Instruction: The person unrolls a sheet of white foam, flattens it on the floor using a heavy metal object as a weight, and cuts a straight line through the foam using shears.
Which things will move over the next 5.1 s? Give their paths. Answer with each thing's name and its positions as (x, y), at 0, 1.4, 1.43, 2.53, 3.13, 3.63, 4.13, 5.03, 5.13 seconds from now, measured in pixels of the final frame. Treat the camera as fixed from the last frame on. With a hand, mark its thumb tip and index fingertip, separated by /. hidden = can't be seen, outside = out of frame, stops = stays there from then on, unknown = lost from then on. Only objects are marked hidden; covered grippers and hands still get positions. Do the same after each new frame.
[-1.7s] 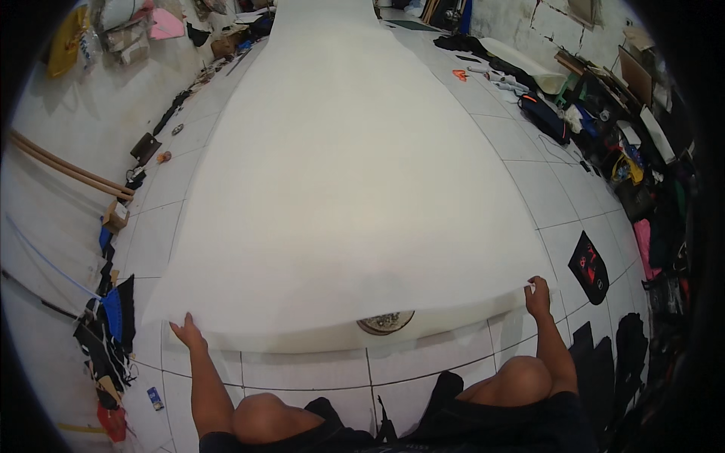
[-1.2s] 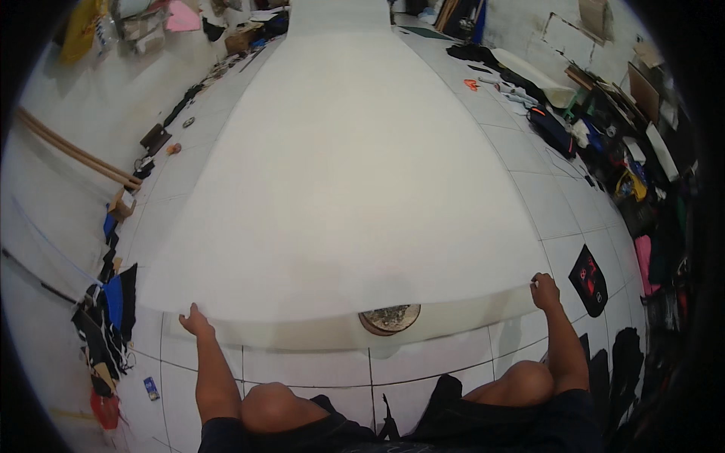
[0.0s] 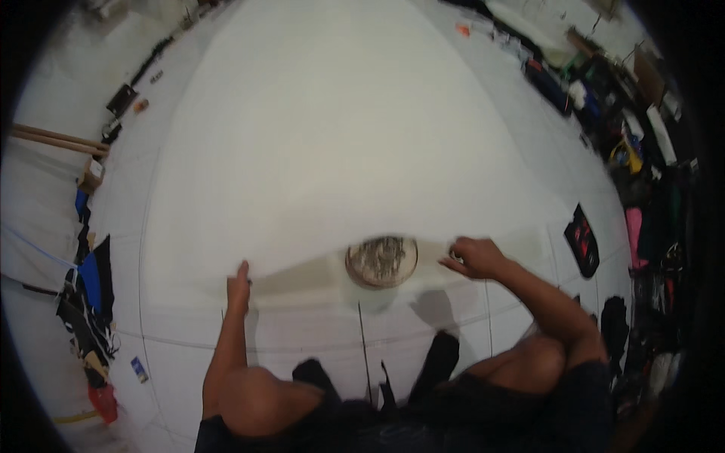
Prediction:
white foam sheet: (334, 119) (338, 200) (340, 199) (383, 67) (408, 148) (401, 148) (404, 149) (419, 150) (424, 152)
round red metal can: (382, 260) (399, 333) stops
left hand: (245, 261)/(247, 268) (246, 263)/(237, 278) (248, 264)/(239, 277) (133, 158)/(138, 156) (216, 272)/(221, 272) (239, 293)/(244, 293) (235, 293)/(241, 295) (237, 295)/(241, 297) (242, 294)/(246, 296)
right hand: (446, 263)/(458, 258) (408, 345)/(415, 328) (409, 346)/(415, 327) (569, 94)/(564, 96) (529, 243)/(524, 248) (519, 261)/(514, 270) (518, 257)/(512, 269) (543, 249)/(546, 258) (547, 248)/(553, 255)

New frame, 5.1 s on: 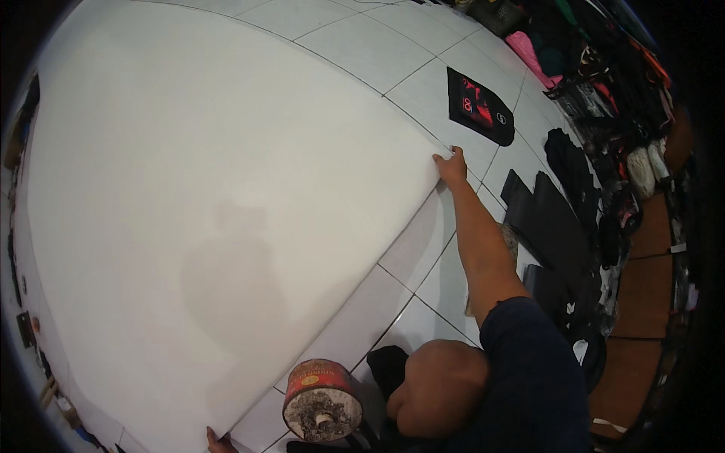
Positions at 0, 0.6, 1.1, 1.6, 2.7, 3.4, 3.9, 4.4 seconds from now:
white foam sheet: (204, 187) (232, 202) (239, 284) (190, 325) (112, 346) (143, 350) (116, 142) (116, 142)
round red metal can: (323, 402) (323, 402) (323, 402) (323, 402) (323, 402) (323, 402) (323, 402) (311, 411)
left hand: (206, 429)/(211, 422) (207, 434)/(211, 425) (211, 428)/(212, 426) (215, 423)/(215, 418) outside (188, 448)/outside (238, 415)/(219, 403) (240, 415)/(225, 403)
right hand: (437, 151)/(450, 152) (441, 149)/(446, 155) (379, 212)/(377, 193) (343, 305)/(334, 304) (339, 315)/(320, 306) (333, 304)/(320, 302) (327, 321)/(312, 313) (334, 421)/(327, 410)

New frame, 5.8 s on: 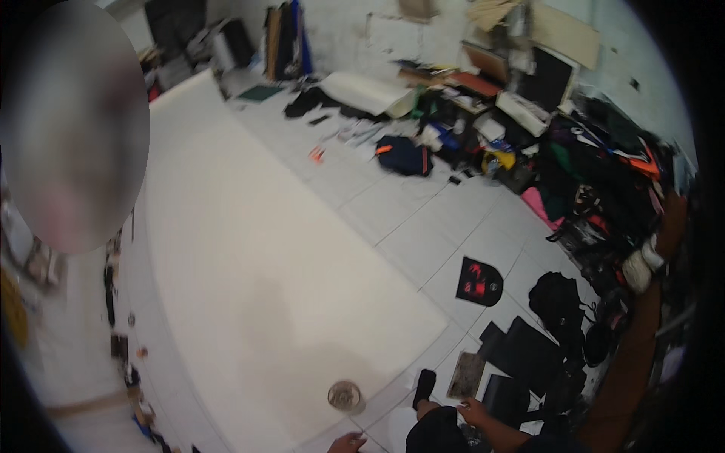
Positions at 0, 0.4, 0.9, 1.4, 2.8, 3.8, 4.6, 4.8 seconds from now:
white foam sheet: (249, 272) (249, 272) (249, 272) (249, 272) (249, 272) (249, 272) (211, 134) (210, 135)
left hand: (359, 439)/(355, 436) (315, 422)/(312, 431) (345, 301)/(339, 311) (321, 134)/(317, 141) (253, 120)/(255, 122) (247, 86)/(245, 89) (235, 108)/(234, 111) (240, 108)/(240, 111)
right hand: (453, 408)/(459, 403) (504, 365)/(507, 363) (480, 196)/(483, 199) (440, 181)/(444, 185) (300, 76)/(303, 78) (238, 78)/(238, 79) (220, 102)/(221, 101) (216, 101)/(219, 100)

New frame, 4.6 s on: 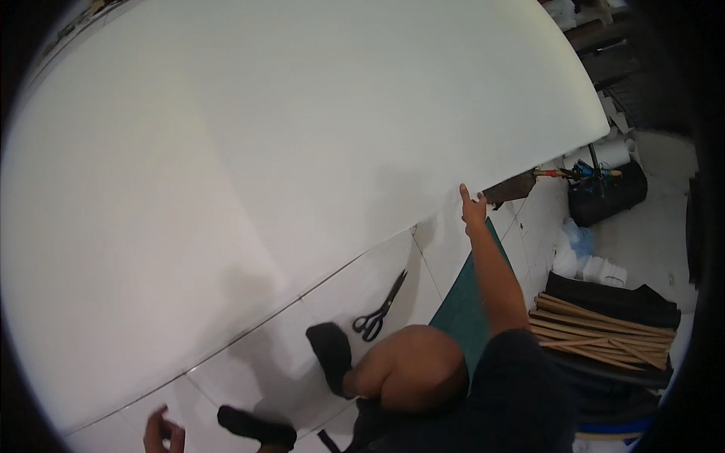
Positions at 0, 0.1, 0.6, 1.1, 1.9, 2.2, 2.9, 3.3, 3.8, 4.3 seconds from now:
white foam sheet: (261, 164) (263, 155) (201, 138) (188, 231) (100, 301) (82, 313) (91, 320) (99, 305) (192, 263) (170, 261)
left hand: (180, 433)/(163, 413) (192, 448)/(183, 430) (163, 399)/(156, 378) (94, 388)/(91, 381) (141, 395)/(142, 399) (106, 392)/(105, 394) (122, 406)/(117, 406) (145, 391)/(149, 392) (141, 405)/(146, 403) (139, 406)/(144, 408)
right hand: (454, 184)/(466, 189) (464, 161)/(475, 173) (303, 100)/(309, 105) (418, 136)/(433, 144) (376, 218)/(372, 226) (385, 196)/(375, 197) (393, 189)/(381, 187) (374, 203)/(369, 205) (354, 220)/(358, 224) (342, 231)/(353, 233)

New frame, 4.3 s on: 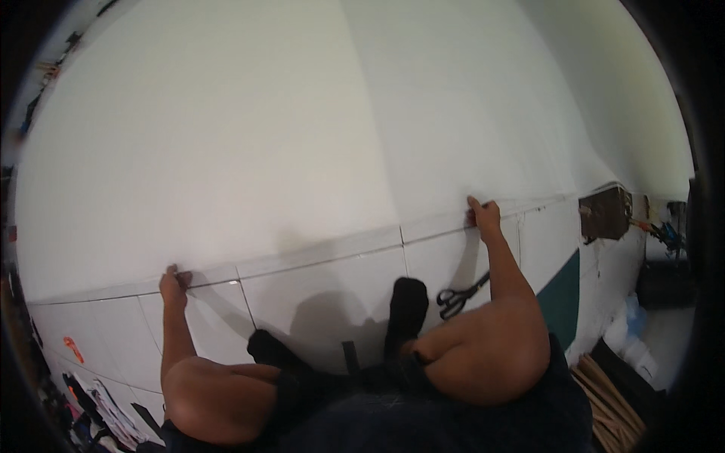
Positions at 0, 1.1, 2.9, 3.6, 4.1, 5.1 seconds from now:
white foam sheet: (306, 142) (190, 114) (224, 85) stops
left hand: (173, 265)/(177, 269) (182, 247)/(186, 251) (340, 78)/(315, 61) outside stops
right hand: (470, 198)/(477, 205) (498, 188)/(499, 195) (449, 162)/(456, 141) outside outside (395, 31)/(407, 25)

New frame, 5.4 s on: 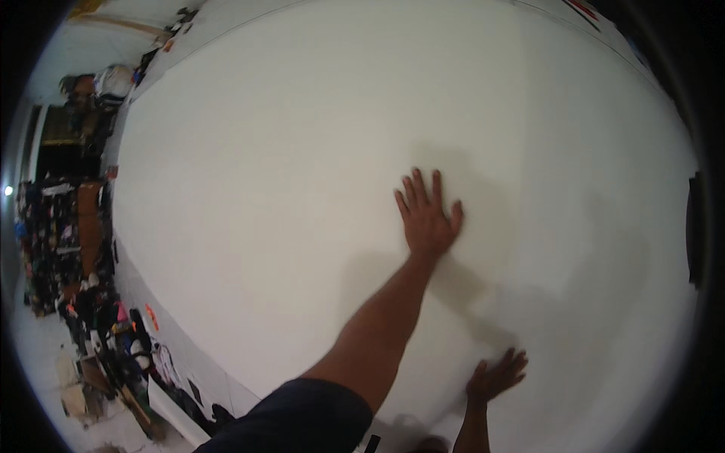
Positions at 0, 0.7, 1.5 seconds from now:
left hand: (457, 204)/(435, 172) (257, 413)/(255, 411) (288, 435)/(285, 422)
right hand: (485, 360)/(515, 351) (467, 443)/(475, 436) outside/(462, 450)

